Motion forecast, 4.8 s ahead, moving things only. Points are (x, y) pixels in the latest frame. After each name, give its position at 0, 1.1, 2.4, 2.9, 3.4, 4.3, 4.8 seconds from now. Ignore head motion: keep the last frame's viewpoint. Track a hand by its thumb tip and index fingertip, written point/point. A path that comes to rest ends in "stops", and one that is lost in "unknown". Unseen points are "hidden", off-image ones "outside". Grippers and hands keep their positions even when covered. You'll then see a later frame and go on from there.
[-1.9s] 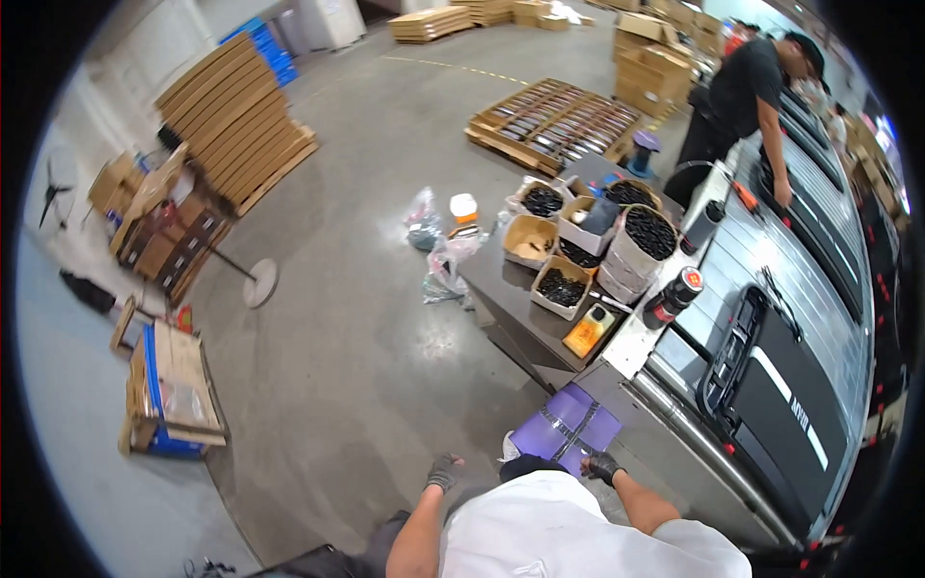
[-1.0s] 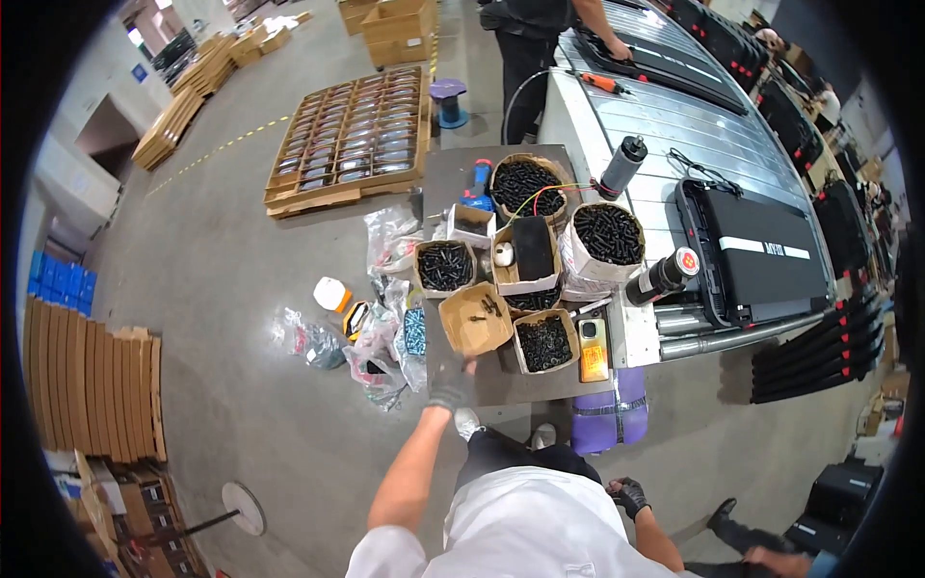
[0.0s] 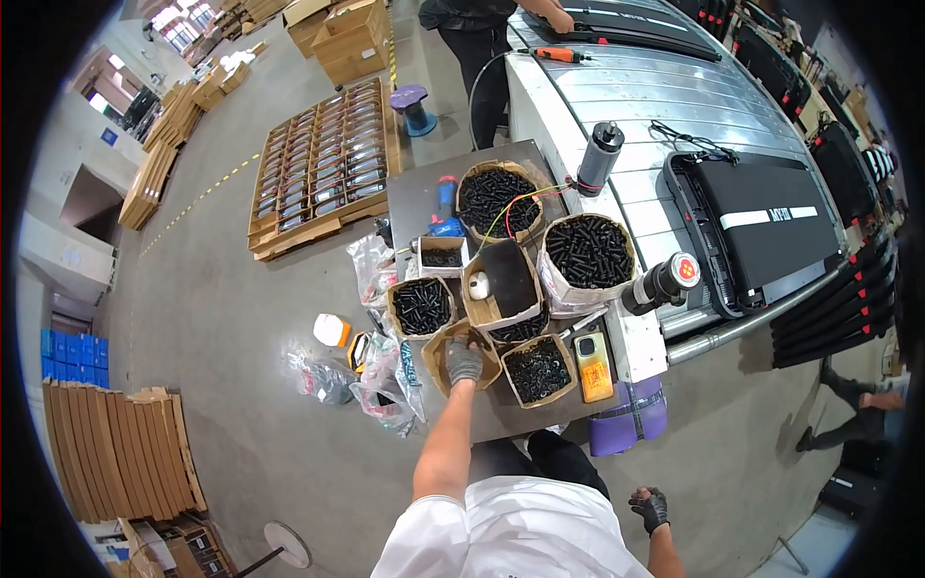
handful of black bolts: hidden hidden (466, 384) (491, 404) (513, 412) (548, 431) (518, 425)
left hand: (470, 343)/(464, 338) (425, 307)/(433, 298) (474, 388)/(474, 377) (499, 402)/(500, 397) (510, 414)/(507, 401) (540, 427)/(548, 421) (516, 420)/(517, 409)
right hand: (641, 488)/(638, 490) (584, 527)/(581, 531) (482, 376)/(485, 369) (498, 414)/(510, 405) (519, 423)/(518, 413) (552, 430)/(546, 422) (524, 422)/(524, 416)

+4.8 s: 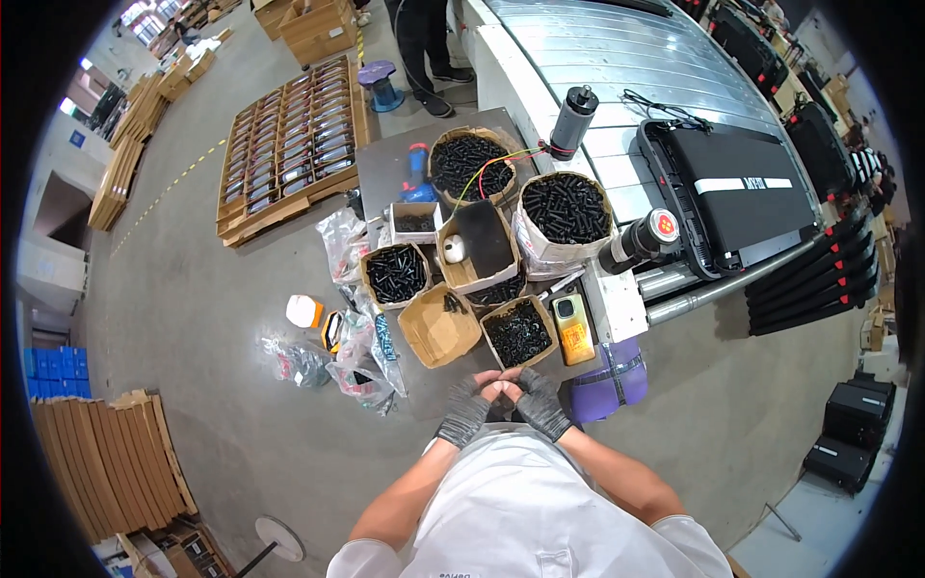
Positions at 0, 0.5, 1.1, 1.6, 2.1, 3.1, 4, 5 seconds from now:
handful of black bolts: (499, 387) (443, 387) (446, 383) (459, 373) (481, 363) (486, 366) (489, 368) (500, 368)
handful of black washers: hidden hidden hidden (533, 343) (530, 353) (524, 353) (525, 361) (522, 362)
left hand: (496, 382)/(496, 371) (448, 379)/(448, 376) (453, 377)/(454, 373) (461, 369)/(465, 363) (481, 350)/(483, 347) (487, 353)/(491, 352) (490, 357)/(492, 354) (504, 357)/(505, 355)
right hand: (505, 384)/(504, 378) (535, 347)/(535, 338) (536, 349)/(532, 342) (539, 335)/(534, 328) (534, 345)/(528, 336) (542, 354)/(525, 336) (536, 361)/(528, 344) (535, 359)/(533, 344)

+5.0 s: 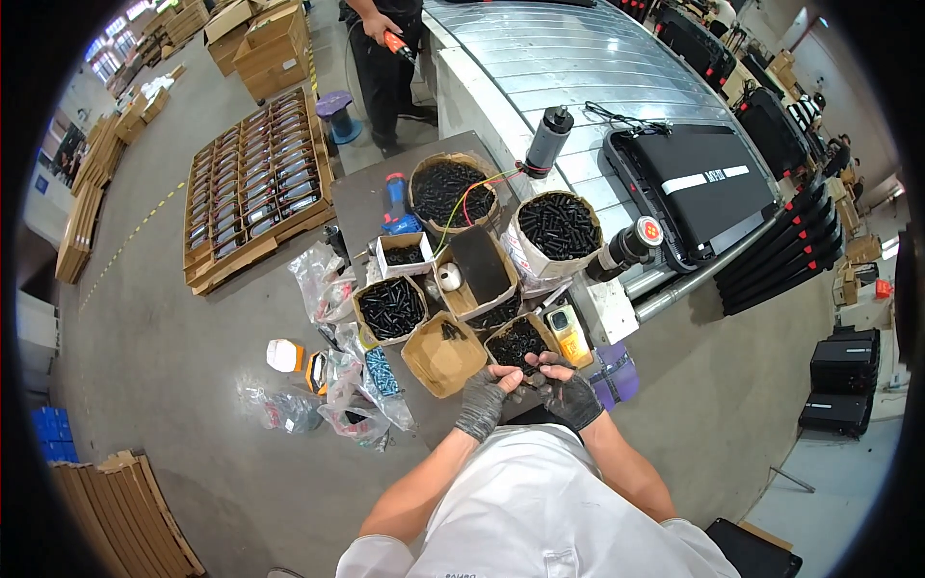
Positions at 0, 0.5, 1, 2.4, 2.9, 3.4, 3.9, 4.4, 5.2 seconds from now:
handful of black bolts: (516, 386) (514, 383) (508, 380) (501, 366) (504, 370) stops
left hand: (519, 374)/(518, 372) (512, 369)/(516, 371) (501, 368)/(510, 368) (496, 355)/(499, 349) (499, 356)/(503, 350) (494, 349)/(497, 344) (504, 353)/(507, 347) stops
right hand: (550, 371)/(546, 358) (541, 372)/(531, 362) (560, 356)/(535, 347) (549, 357)/(535, 354) (545, 355)/(535, 358) (541, 353)/(534, 351) (537, 351)/(532, 353) (537, 346)/(532, 346) (545, 355)/(535, 356)

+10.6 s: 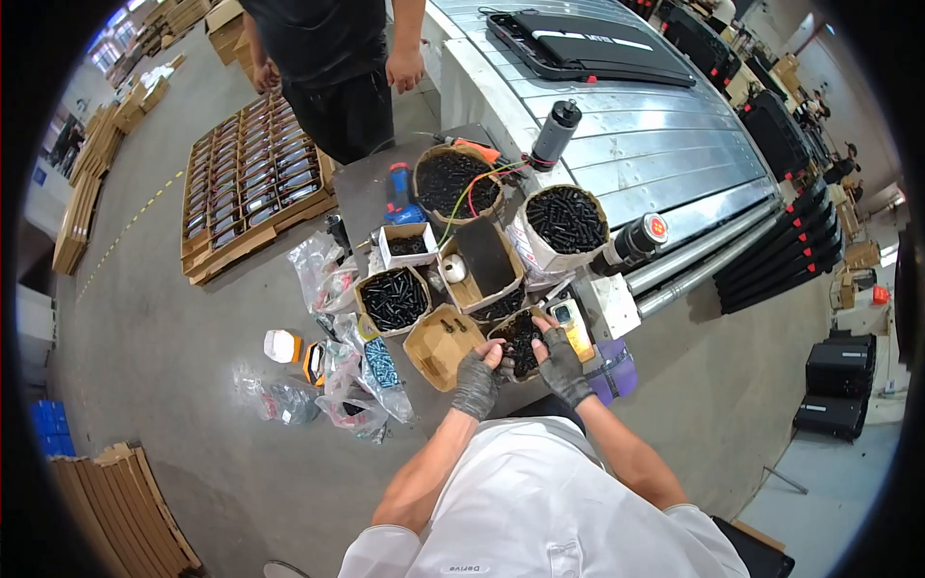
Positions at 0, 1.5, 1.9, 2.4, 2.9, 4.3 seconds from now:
handful of black bolts: (504, 358) (444, 336) hidden hidden hidden hidden
left hand: (497, 349)/(501, 343) (451, 331)/(444, 330) (450, 332)/(439, 323) (424, 333)/(418, 321) (405, 312)/(409, 305) (399, 306)/(396, 300)
right hand: (537, 341)/(539, 323) (481, 368)/(477, 356) (511, 380)/(508, 373) (539, 368)/(536, 362) (540, 373)/(539, 366) (531, 382)/(528, 377)

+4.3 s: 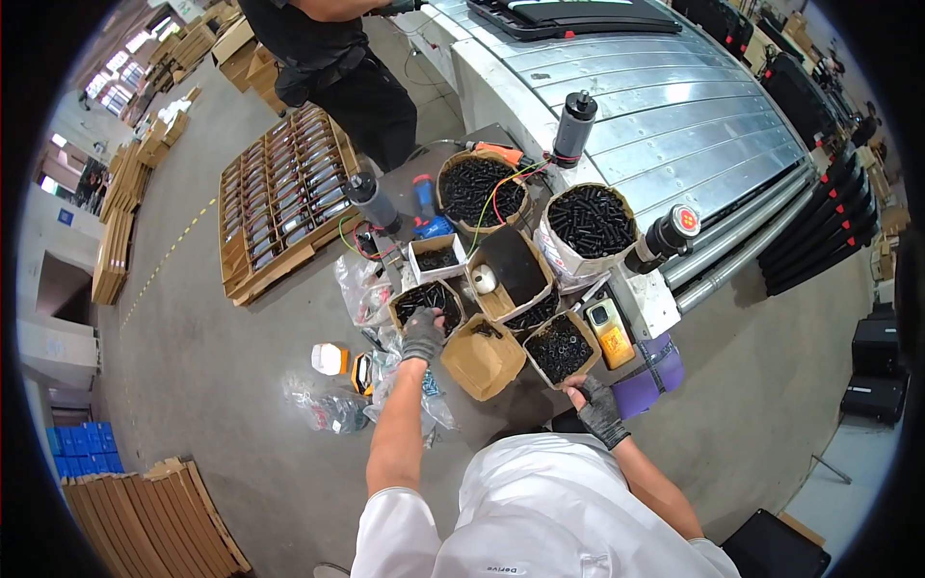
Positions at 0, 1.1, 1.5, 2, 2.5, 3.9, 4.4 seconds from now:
handful of black bolts: (435, 314) (533, 413) (543, 416) (529, 418) (502, 413) (536, 388) (549, 386)
left hand: (440, 317)/(437, 311) (547, 415)/(548, 400) (545, 414)/(544, 405) (528, 412)/(527, 404) (502, 406)/(502, 399) (537, 377)/(538, 367) (552, 379)/(552, 369)
right hand: (572, 388)/(569, 383) (557, 411)/(551, 407) (555, 421)/(549, 412) (551, 415)/(546, 407) (548, 368)/(537, 355) (594, 364)/(570, 351) (588, 384)/(566, 358)

